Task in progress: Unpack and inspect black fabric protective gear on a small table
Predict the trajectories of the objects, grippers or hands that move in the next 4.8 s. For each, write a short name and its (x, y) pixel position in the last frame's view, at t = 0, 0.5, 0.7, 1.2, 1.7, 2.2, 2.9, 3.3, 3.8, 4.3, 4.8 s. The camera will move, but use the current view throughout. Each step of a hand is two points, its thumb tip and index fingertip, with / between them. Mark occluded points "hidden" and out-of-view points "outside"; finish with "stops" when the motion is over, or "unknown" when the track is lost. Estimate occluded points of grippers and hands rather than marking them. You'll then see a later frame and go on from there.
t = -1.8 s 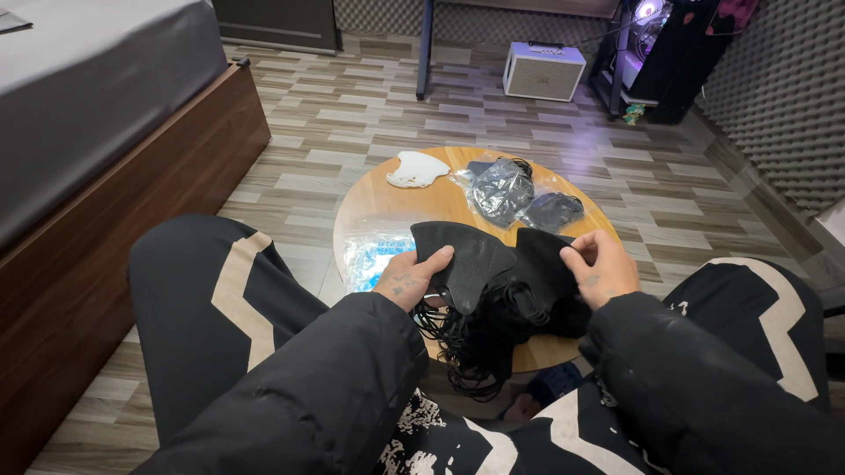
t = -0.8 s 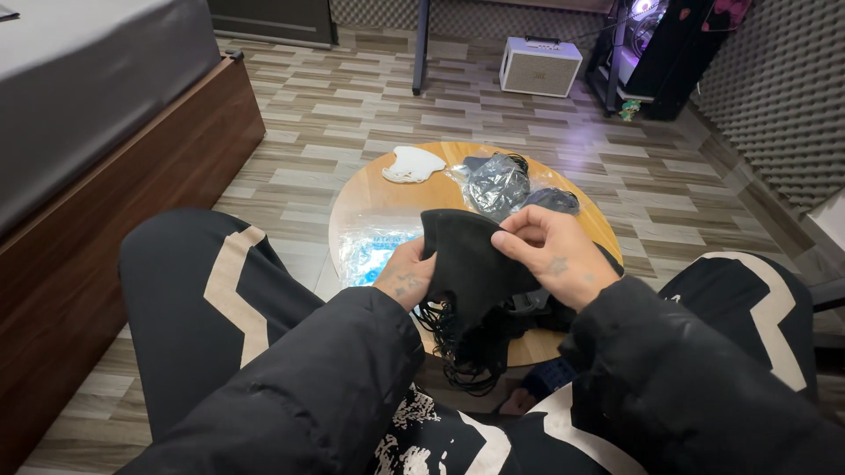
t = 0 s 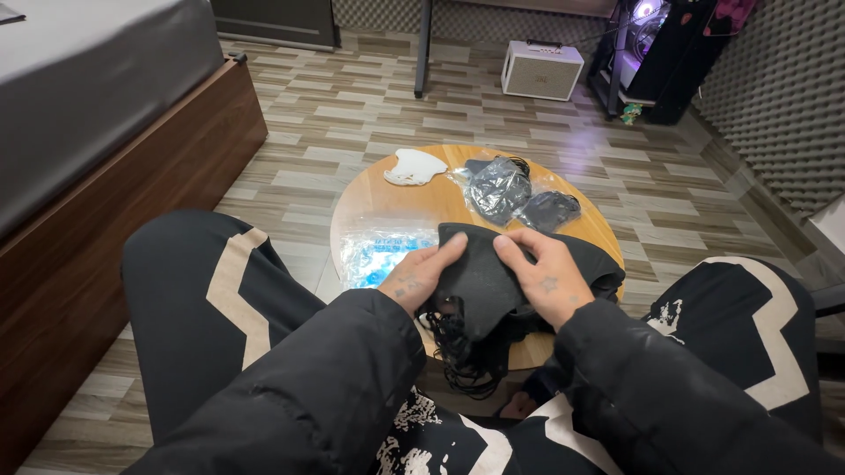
stack of black face masks: (478, 277) (480, 278) (480, 279) (469, 267) (456, 259) (455, 256) (447, 250) (455, 258) (469, 265) stops
black face mask: hidden hidden hidden hidden (523, 272) (530, 270) (536, 284) (469, 265) hidden hidden hidden
left hand: (474, 239)/(473, 254) (447, 219)/(461, 224) (449, 218)/(460, 224) (466, 261)/(456, 269) (454, 244)/(446, 255) (456, 242)/(446, 253) (447, 237)/(435, 250) (476, 248)/(470, 247) (467, 234)/(466, 243) (438, 213)/(448, 205) (429, 211)/(450, 210)
right hand: (494, 241)/(489, 243) (497, 247)/(486, 266) (494, 244)/(483, 264) (514, 222)/(507, 237) (522, 286)/(547, 252) (549, 254)/(557, 250) (548, 249)/(537, 245) (482, 234)/(491, 229) (485, 230)/(495, 224) (500, 237)/(494, 255) (494, 236)/(486, 250)

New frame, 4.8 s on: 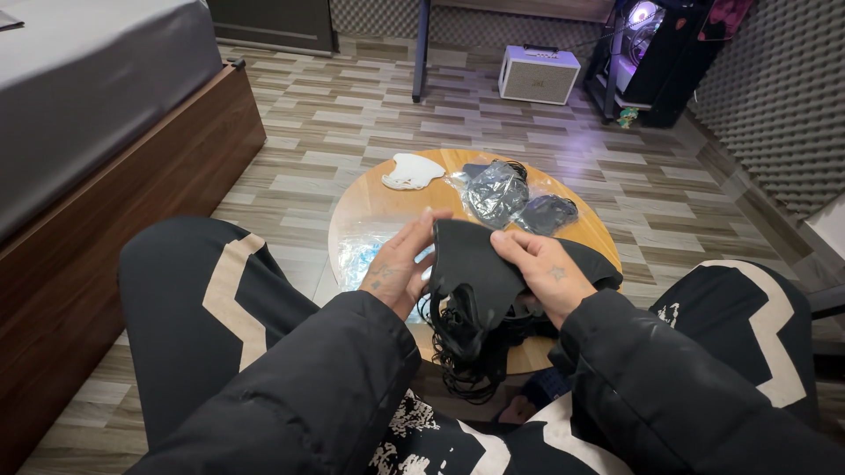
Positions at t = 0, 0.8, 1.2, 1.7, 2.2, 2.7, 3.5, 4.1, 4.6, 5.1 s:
stack of black face masks: (473, 270) (449, 256) (448, 255) (449, 256) (446, 251) (452, 261) (469, 271) (474, 278) (477, 271) (458, 257)
black face mask: hidden (512, 278) (512, 278) (523, 274) (565, 271) (470, 267) hidden hidden hidden hidden
left hand: (428, 215)/(448, 214) (444, 245)/(435, 257) (445, 243)/(436, 254) (444, 243)/(436, 257) (443, 239)/(434, 253) (466, 244)/(462, 258) (465, 241)/(466, 249) (440, 223)/(448, 220) (475, 249)/(474, 261) (450, 243)/(443, 257)
right hand: (492, 240)/(485, 253) (525, 285)/(534, 261) (528, 284)/(549, 257) (544, 263)/(556, 254) (575, 245)/(573, 237) (483, 239)/(495, 232) (482, 237)/(486, 243) (489, 247)/(477, 256) (484, 232)/(479, 238) (525, 292)/(538, 267)

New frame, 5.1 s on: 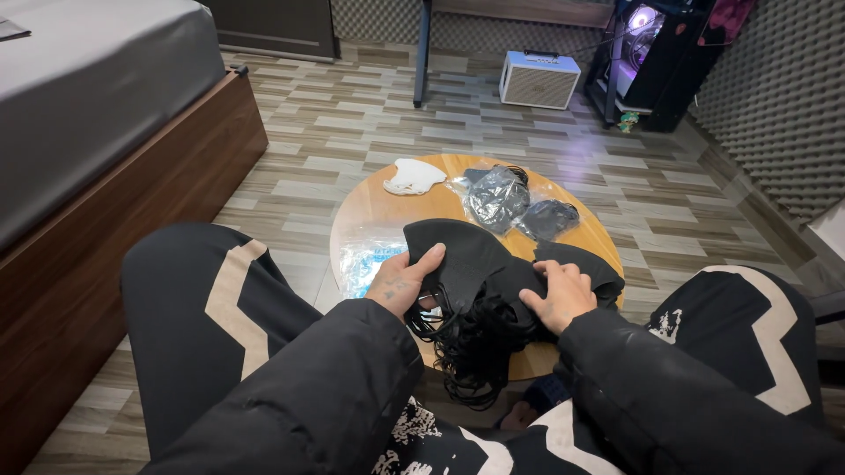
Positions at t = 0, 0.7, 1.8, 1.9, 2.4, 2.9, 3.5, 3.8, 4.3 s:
stack of black face masks: (458, 260) (457, 257) (434, 239) (444, 243) (460, 266) (468, 270) (479, 275) (476, 275) (474, 266)
black face mask: (518, 282) (519, 282) (484, 276) (466, 276) (469, 269) hidden hidden hidden hidden
left hand: (449, 246)/(443, 260) (449, 244)/(442, 257) (451, 238)/(446, 251) (454, 243)/(450, 249) (466, 252)/(466, 258) (467, 240)/(467, 257) (441, 220)/(454, 215) (433, 216)/(451, 216) (465, 253)/(463, 263)
right hand: (525, 295)/(538, 269) (534, 275)/(547, 268) (496, 234)/(497, 226) (481, 237)/(489, 232) (479, 227)/(492, 229) (488, 230)/(498, 230) (499, 237)/(493, 251) (489, 234)/(483, 254) (512, 226)/(511, 239)

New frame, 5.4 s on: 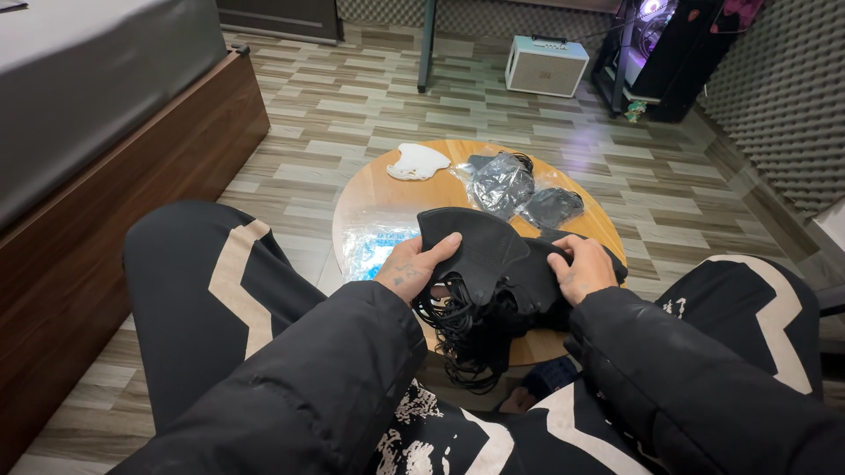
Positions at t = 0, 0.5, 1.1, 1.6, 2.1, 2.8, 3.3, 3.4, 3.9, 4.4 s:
stack of black face masks: (473, 249) (468, 246) (458, 233) (468, 252) (476, 259) (474, 259) (472, 261) (473, 260) (465, 256) (448, 246)
black face mask: (539, 270) (570, 251) (478, 264) (478, 257) hidden hidden hidden hidden hidden hidden
left hand: (464, 237)/(458, 242) (459, 233)/(450, 242) (472, 234)/(464, 243) (477, 239)/(472, 251) (469, 232)/(469, 244) (437, 206)/(447, 200) (434, 197)/(454, 198) (432, 199)/(453, 200) (454, 242)/(445, 252) (444, 235)/(434, 246)
right hand: (550, 256)/(555, 248) (604, 231)/(601, 222) (497, 235)/(500, 225) (499, 224)/(507, 222) (495, 225)/(510, 213) (493, 229)/(486, 245) (487, 233)/(476, 245) (490, 232)/(478, 241) (514, 221)/(510, 237) (520, 280)/(541, 249)

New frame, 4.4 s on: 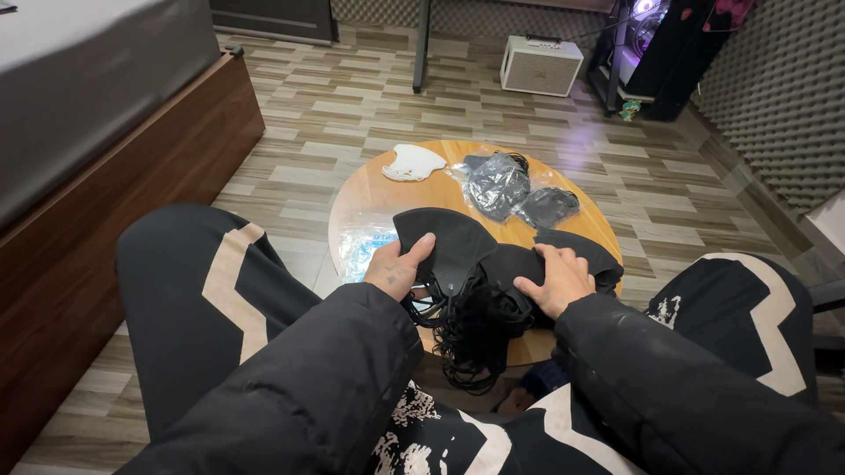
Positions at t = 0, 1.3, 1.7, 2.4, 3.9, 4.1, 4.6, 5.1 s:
stack of black face masks: (446, 245) (437, 240) (435, 236) (472, 260) (479, 267) (468, 253) (436, 235) (439, 238)
black face mask: (512, 268) (546, 257) (480, 264) hidden hidden hidden hidden hidden
left hand: (441, 235)/(432, 246) (430, 229)/(419, 241) (454, 228)/(446, 242) (465, 203)/(469, 239) (484, 257)/(478, 258) (460, 243)/(451, 244) (433, 227)/(411, 227) (430, 230)/(422, 232)
right hand: (517, 279)/(538, 248) (563, 234)/(562, 226) (497, 231)/(502, 233) (496, 224)/(505, 222) (501, 237)/(494, 244) (506, 234)/(501, 241) (512, 282)/(534, 254) (515, 276)/(540, 252)

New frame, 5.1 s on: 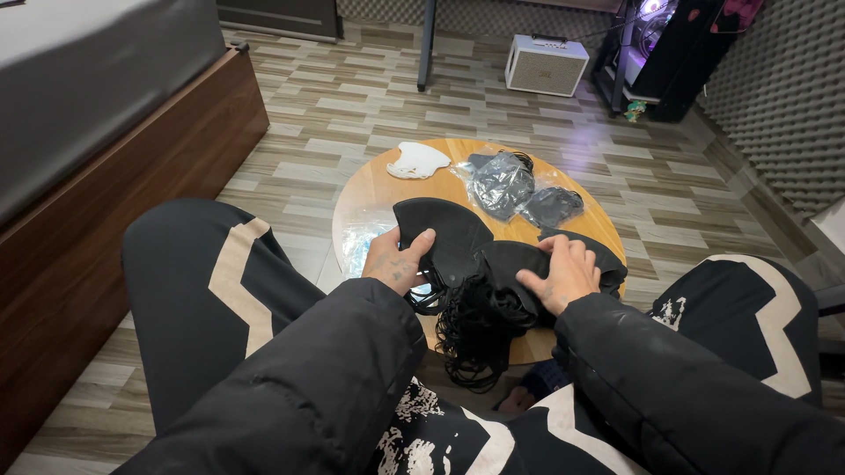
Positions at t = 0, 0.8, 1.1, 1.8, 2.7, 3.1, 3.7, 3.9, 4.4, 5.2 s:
stack of black face masks: (444, 236) (430, 224) (455, 242) (475, 259) (476, 262) (481, 273) (500, 244) (529, 239) (531, 250) (524, 252)
black face mask: (512, 265) (494, 267) (472, 250) hidden hidden hidden hidden hidden hidden hidden
left hand: (434, 228)/(426, 231) (438, 226)/(431, 236) (454, 232)/(449, 243) (470, 239)/(468, 248) (444, 204)/(458, 206) (480, 244)/(473, 232) (458, 213)/(455, 233) (407, 231)/(387, 241) (388, 265)/(335, 266) (382, 263)/(360, 260)
right hand: (518, 276)/(543, 252) (523, 235)/(520, 225) (498, 225)/(506, 220) (500, 230)/(511, 226) (497, 229)/(489, 251) (491, 236)/(493, 249) (494, 232)/(503, 241) (534, 228)/(541, 241) (534, 238)/(540, 245) (532, 240)/(539, 248)

